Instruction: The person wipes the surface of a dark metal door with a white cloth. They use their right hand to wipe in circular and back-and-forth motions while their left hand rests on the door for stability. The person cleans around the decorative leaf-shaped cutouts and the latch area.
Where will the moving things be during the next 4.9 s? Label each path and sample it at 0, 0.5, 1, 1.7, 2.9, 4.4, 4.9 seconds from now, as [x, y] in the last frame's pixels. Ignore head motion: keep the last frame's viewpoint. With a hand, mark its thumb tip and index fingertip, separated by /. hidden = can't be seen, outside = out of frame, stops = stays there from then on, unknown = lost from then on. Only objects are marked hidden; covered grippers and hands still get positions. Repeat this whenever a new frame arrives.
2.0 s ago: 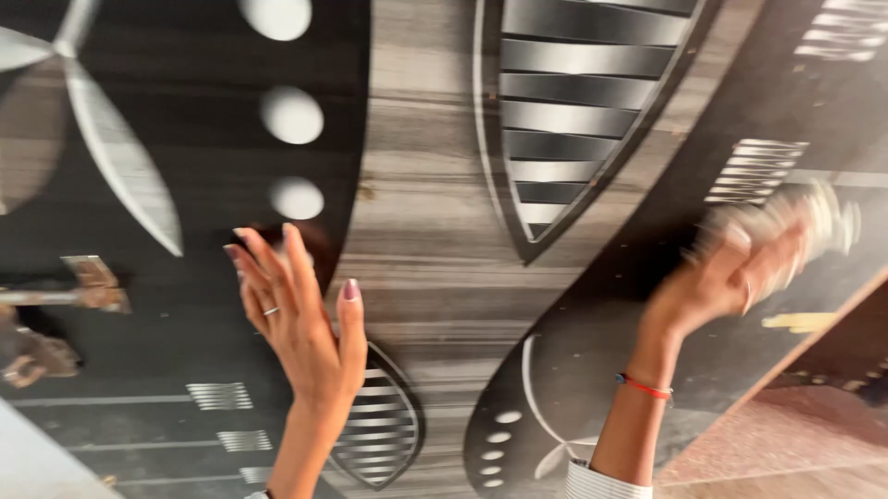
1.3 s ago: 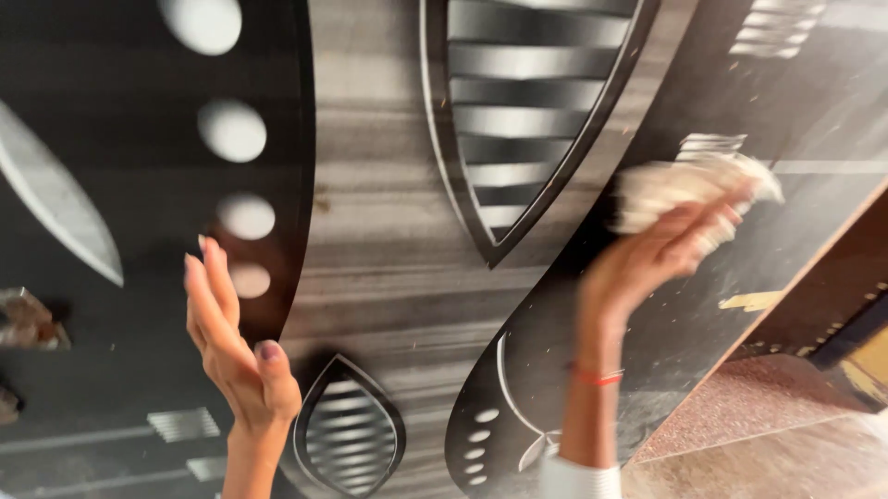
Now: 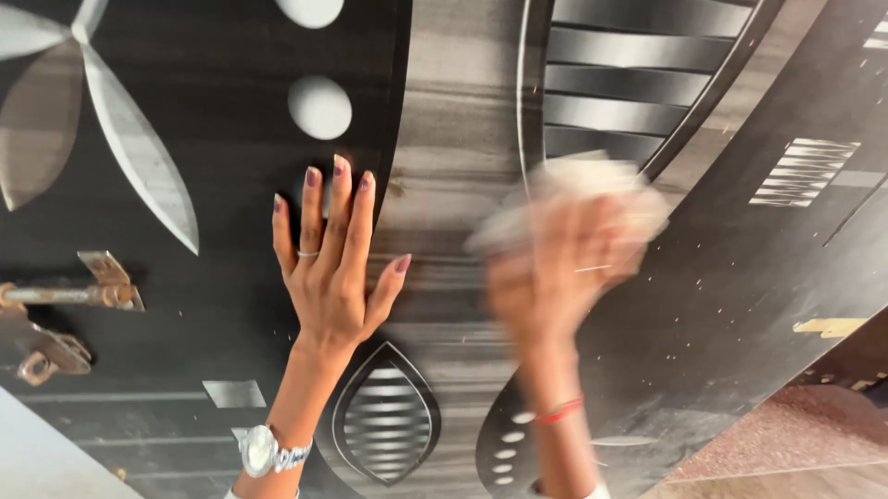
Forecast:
white cloth: [580, 208] [548, 220] [262, 193] [102, 23] outside outside outside
left hand: [402, 247]/[365, 180] [403, 294]/[362, 211] [318, 218]/[265, 152] [188, 14]/outside outside outside outside
right hand: [526, 254]/[542, 205] [487, 250]/[550, 203] [514, 243]/[524, 192] [486, 255]/[505, 206] [482, 252]/[500, 206] outside outside

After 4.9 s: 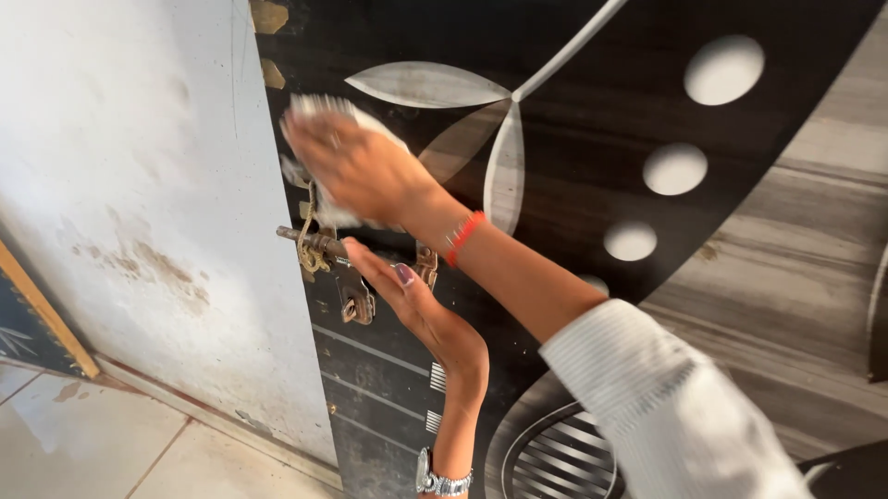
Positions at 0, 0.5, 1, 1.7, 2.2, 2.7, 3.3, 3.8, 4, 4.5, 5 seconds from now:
white cloth: [340, 155] [533, 32] [807, 44] outside [733, 367] outside outside [776, 358] [727, 267] [512, 271] [352, 90]
left hand: [401, 272]/[352, 247] [481, 265]/[429, 225] [631, 316]/[558, 239] [642, 333]/[568, 250] [622, 324]/[574, 259] [632, 327]/[580, 261] [645, 333]/[595, 268] [632, 332]/[585, 267] [626, 333]/[590, 266] [578, 317]/[508, 266] [482, 290]/[411, 257]
right hand: [339, 183]/[310, 140] [497, 145]/[495, 33] [771, 103]/[827, 45] [852, 156]/outside [666, 363]/[769, 306] outside [841, 424]/outside [707, 393]/[765, 347] [657, 294]/[673, 234] [520, 285]/[497, 231] [339, 134]/[323, 51]

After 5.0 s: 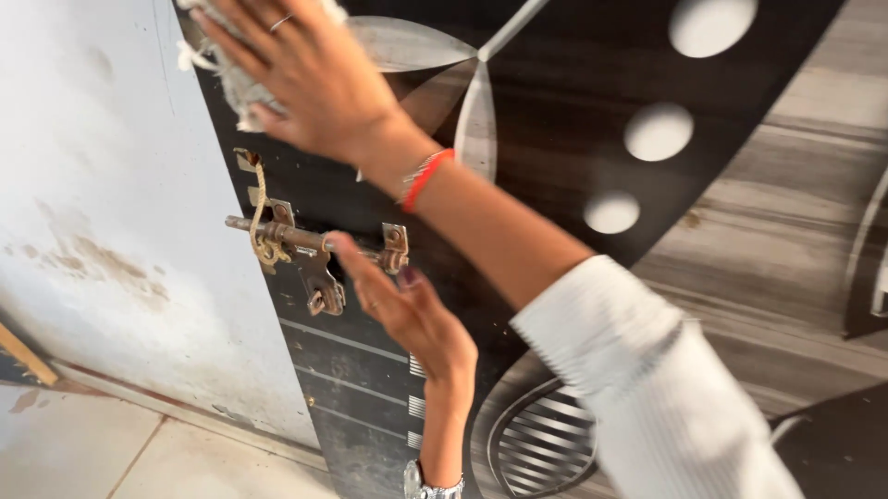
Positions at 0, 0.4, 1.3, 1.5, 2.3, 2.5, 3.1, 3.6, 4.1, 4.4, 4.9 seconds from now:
white cloth: [250, 55] [306, 180] [576, 313] outside [716, 43] [697, 379] [858, 380] outside outside outside outside
left hand: [414, 272]/[339, 243] [377, 277]/[326, 254] [541, 347]/[467, 267] [573, 350]/[501, 271] [825, 115]/outside [692, 409]/[790, 423] [852, 460]/outside outside outside outside [760, 350]/[823, 299]
right hand: [245, 110]/[203, 9] [315, 238]/[266, 183] [563, 379]/[518, 313] [700, 80]/outside outside outside outside outside outside outside outside

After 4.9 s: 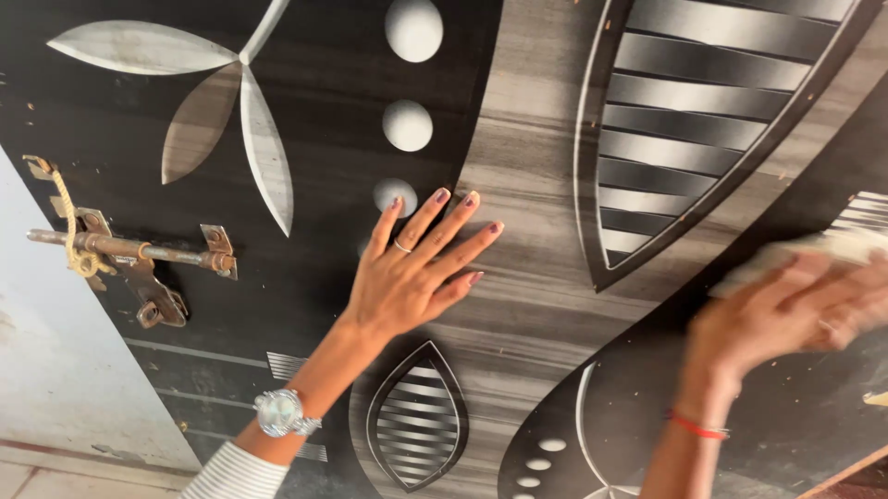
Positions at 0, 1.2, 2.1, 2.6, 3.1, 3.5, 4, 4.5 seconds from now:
white cloth: [819, 263] [743, 282] [736, 317] [436, 260] [256, 195] [93, 135] [84, 135] [398, 6]
left hand: [479, 270]/[497, 227] [462, 274]/[450, 217] [402, 244]/[380, 227] [360, 228]/[336, 201] [186, 136]/[158, 75] [202, 142]/[178, 87] [263, 137]/[233, 90] [303, 131]/[241, 71]
right hand: [790, 255]/[872, 262] [737, 276]/[803, 281] [743, 300]/[744, 310] [392, 281]/[407, 231] unknown

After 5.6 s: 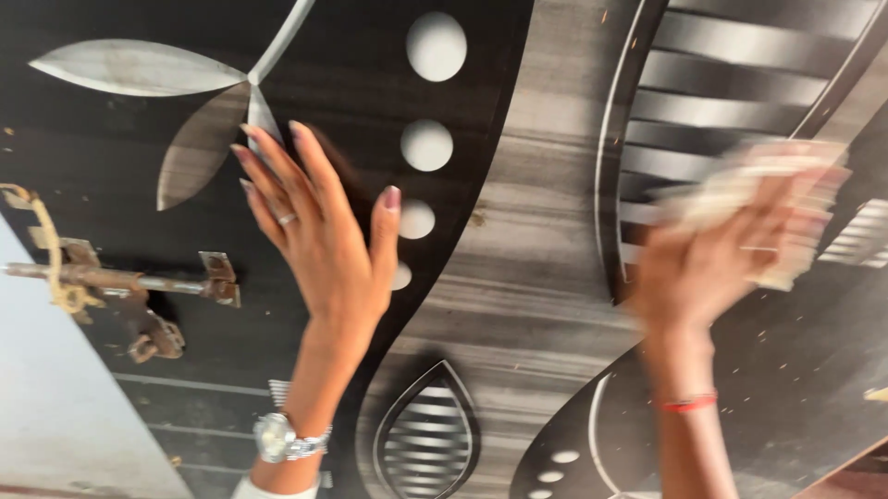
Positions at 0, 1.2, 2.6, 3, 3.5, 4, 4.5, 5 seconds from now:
white cloth: [763, 201] outside [497, 253] [125, 164] [383, 206] [305, 218] [63, 132] [253, 122]
left hand: [395, 190]/[296, 130] [462, 256]/[433, 198] [519, 352]/[511, 258] [230, 170]/[160, 123] [415, 257]/[413, 216] [338, 232]/[301, 190] [139, 149]/[114, 122] [312, 162]/[284, 108]
right hand: [670, 225]/[755, 187] outside [512, 301]/[543, 229] [588, 271]/[617, 229] [589, 273]/[612, 228] stops

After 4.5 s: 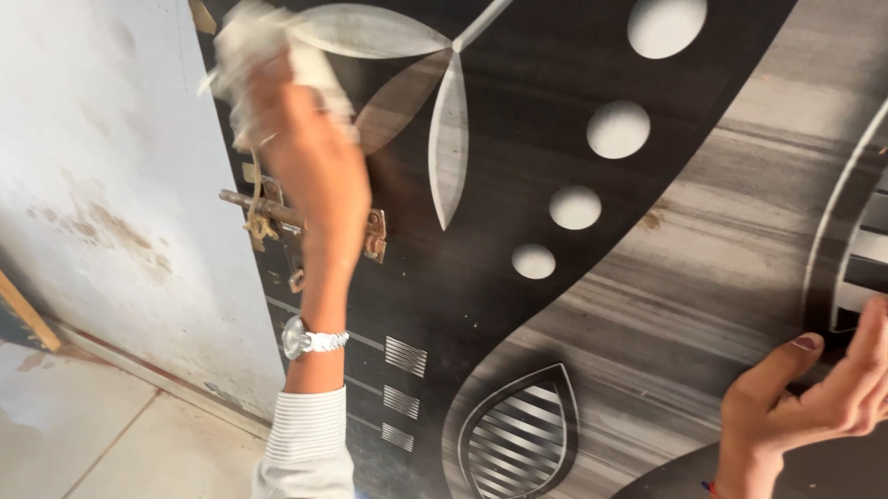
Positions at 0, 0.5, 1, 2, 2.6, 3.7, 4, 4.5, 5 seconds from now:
white cloth: [275, 80] [454, 93] [238, 97] [534, 207] [577, 241] [792, 105] [723, 255] [600, 274] outside
left hand: [330, 106]/[317, 76] [497, 145]/[494, 81] [282, 116]/[264, 94] [563, 257]/[534, 201] [586, 287]/[552, 224] [555, 275]/[502, 212] [569, 284]/[541, 223] [578, 290]/[555, 227] [573, 294]/[537, 230]
right hand: [813, 341]/[877, 296] [823, 343]/[879, 302] [811, 343]/[873, 303] [813, 355]/[872, 304] [626, 327]/[637, 276] [708, 197]/[764, 104] [751, 278]/[779, 215] [572, 304]/[590, 254] outside

